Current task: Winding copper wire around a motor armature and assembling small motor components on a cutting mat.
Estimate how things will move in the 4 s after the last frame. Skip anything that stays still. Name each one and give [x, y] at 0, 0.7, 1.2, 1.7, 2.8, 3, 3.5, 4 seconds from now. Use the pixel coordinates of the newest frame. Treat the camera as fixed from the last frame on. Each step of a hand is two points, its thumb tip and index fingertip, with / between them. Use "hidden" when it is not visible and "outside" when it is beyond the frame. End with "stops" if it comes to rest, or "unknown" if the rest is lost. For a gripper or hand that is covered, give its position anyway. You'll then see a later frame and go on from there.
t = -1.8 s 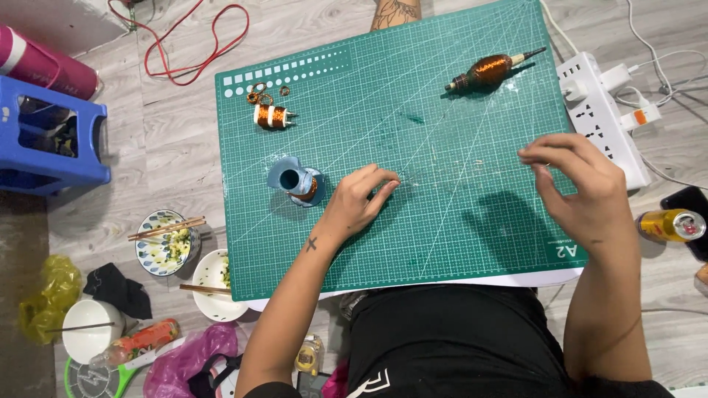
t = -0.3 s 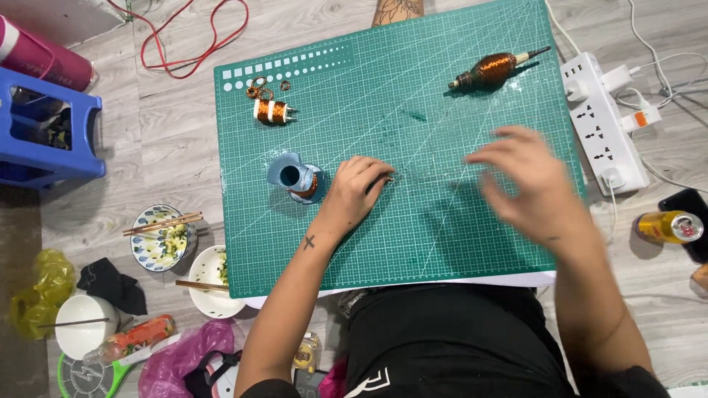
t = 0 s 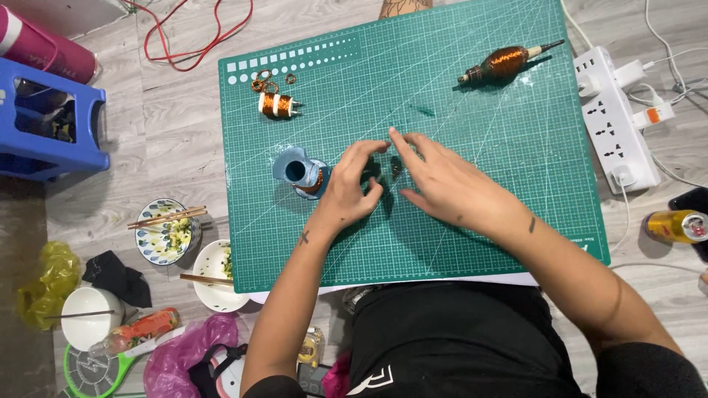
thin copper wire strand: [398, 168] [412, 153] [459, 131] [478, 106] [488, 95] [474, 102] [459, 117] [460, 125]
left hand: [373, 177]/[389, 145] [374, 170]/[385, 159] [371, 175]/[385, 163] [385, 172]/[390, 130] [452, 86]/[455, 87] [415, 64]/[417, 72] [373, 65]/[374, 73] [391, 76]/[396, 75]
right hand: [408, 192]/[393, 133] [450, 144]/[436, 134] [552, 111]/[545, 87] [563, 97]/[568, 78] [517, 107]/[524, 94] [522, 113]/[529, 101] [517, 139]/[520, 126] [519, 136]/[496, 81]

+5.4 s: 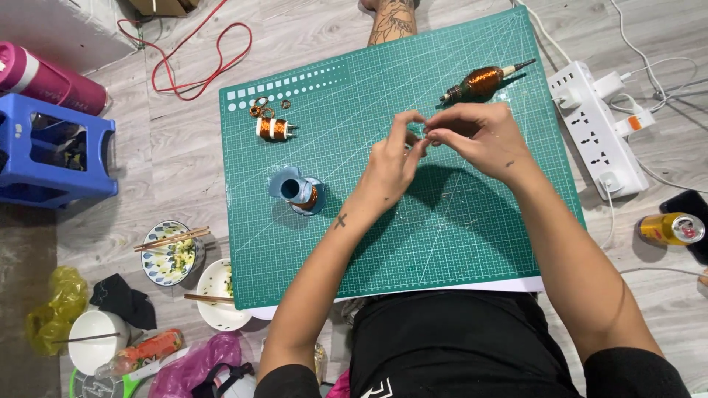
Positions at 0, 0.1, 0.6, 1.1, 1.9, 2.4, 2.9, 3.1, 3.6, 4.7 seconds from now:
thin copper wire strand: [427, 139] [425, 138] [427, 136] [421, 143] [432, 127] [440, 124] [447, 121] [454, 108] [472, 108] [423, 149]
left hand: [422, 143]/[424, 120] [420, 139]/[420, 134] [413, 138]/[416, 132] [413, 143]/[418, 140] [404, 138]/[405, 138] [401, 141]/[401, 136] [405, 145]/[404, 140] [406, 145]/[406, 143] [416, 149]/[421, 146] [411, 141]/[416, 134]
right hand: [435, 133]/[428, 125] [435, 137]/[431, 128] [439, 135]/[435, 121] [430, 139]/[424, 137] [505, 110]/[499, 120] [511, 85]/[502, 106] [536, 80]/[522, 82] [516, 78]/[518, 48] [567, 52]/[574, 4] [439, 156]/[428, 154]

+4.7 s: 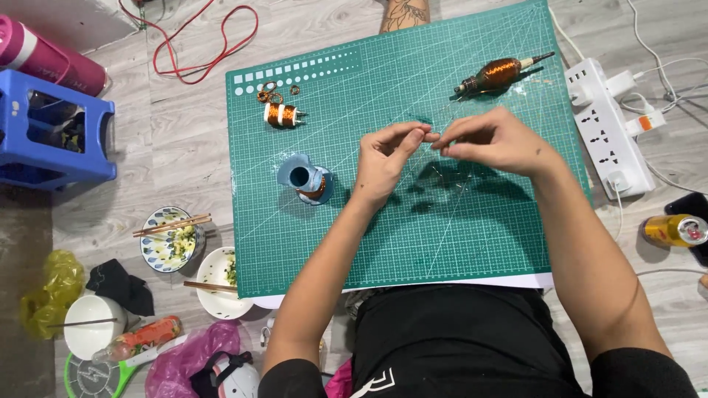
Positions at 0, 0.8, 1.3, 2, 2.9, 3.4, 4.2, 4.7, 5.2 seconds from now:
thin copper wire strand: [435, 142] [476, 124] [503, 105] [491, 112] [467, 139] [448, 150] [451, 146] [424, 148] [434, 150]
left hand: [423, 133]/[429, 126] [452, 179]/[463, 136] [447, 159]/[454, 147] [426, 136]/[434, 118] [362, 187]/[368, 156] [371, 175]/[372, 160] [504, 209]/[521, 177] [511, 191]/[517, 181] [432, 259]/[457, 243]
right hand: [451, 149]/[439, 148] [511, 90]/[510, 91] [581, 48]/[563, 35] [578, 47]/[571, 25] [616, 62]/[619, 35] [633, 79]/[642, 64] [595, 62]/[599, 48] [450, 159]/[449, 138] [486, 122]/[494, 96]

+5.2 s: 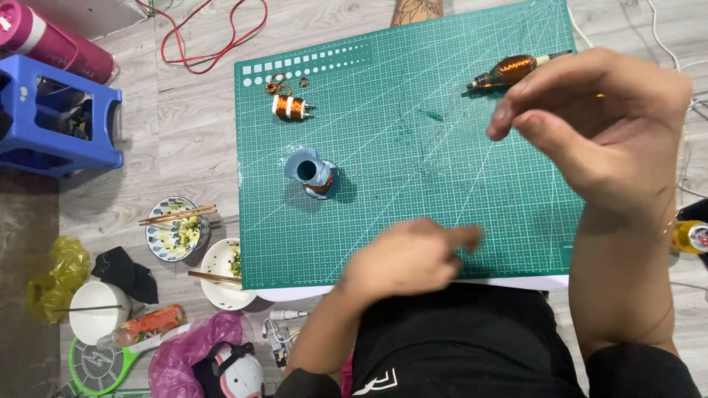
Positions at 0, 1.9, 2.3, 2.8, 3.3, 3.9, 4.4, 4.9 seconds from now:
thin copper wire strand: [454, 149] [387, 72] [353, 91] [382, 119] [390, 157] [397, 160] [452, 136] [471, 139]
left hand: [443, 261]/[469, 245] [394, 87]/[403, 83] [322, 80]/[305, 56] [350, 88]/[343, 39] [373, 163]/[367, 141] [368, 168]/[366, 168] [353, 158]/[357, 161] [352, 158]/[355, 162]
right hand: [511, 122]/[522, 94] [374, 10]/[379, 25] [404, 173]/[398, 94] [399, 167]/[395, 163] [404, 161]/[401, 159] [425, 155]/[422, 153] [526, 119]/[519, 117] [674, 101]/[661, 112]

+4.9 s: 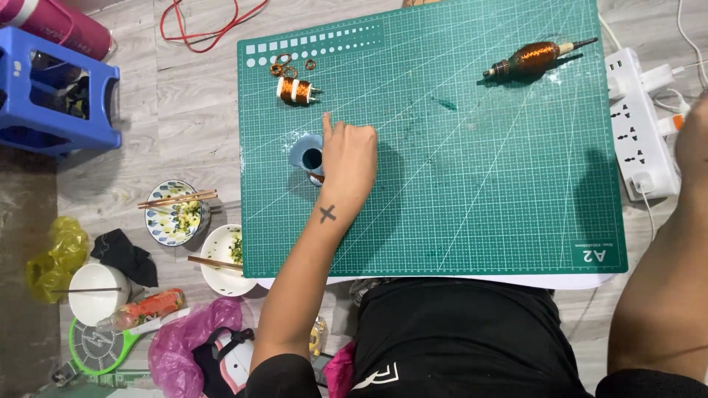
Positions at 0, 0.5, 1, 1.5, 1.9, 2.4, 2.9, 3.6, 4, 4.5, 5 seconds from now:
thin copper wire strand: [487, 127] [433, 132] [405, 150] [407, 157] [405, 153] [406, 146] stops
left hand: [359, 146]/[363, 150] [372, 156]/[374, 142] [388, 154]/[389, 146] [401, 160]/[393, 159] [397, 148]/[390, 161] [401, 144]/[398, 145] [402, 149]/[406, 147] [403, 149]/[403, 141] [403, 146]/[401, 138] stops
right hand: outside/[694, 103] [625, 128]/[595, 100] [421, 163]/[420, 154] [422, 157]/[420, 155] [418, 159]/[418, 157] [422, 144]/[413, 147] [415, 157]/[412, 135] [423, 141]/[417, 137] [428, 139]/[420, 133] [425, 139]/[419, 138] [426, 142]/[419, 143]

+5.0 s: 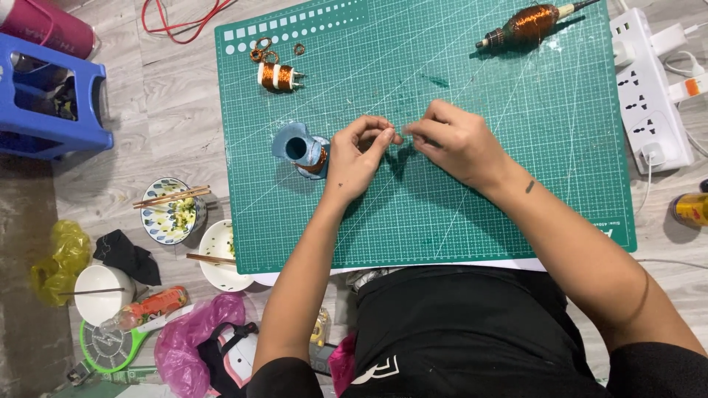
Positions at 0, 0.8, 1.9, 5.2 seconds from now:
thin copper wire strand: [400, 133] [403, 122] [406, 132] [438, 140]
left hand: [390, 132]/[393, 129] [391, 138]/[396, 119] [395, 141]/[403, 131] [396, 144]/[408, 140]
right hand: [417, 129]/[410, 131] [420, 122]/[414, 111] [416, 127]/[414, 124] unknown

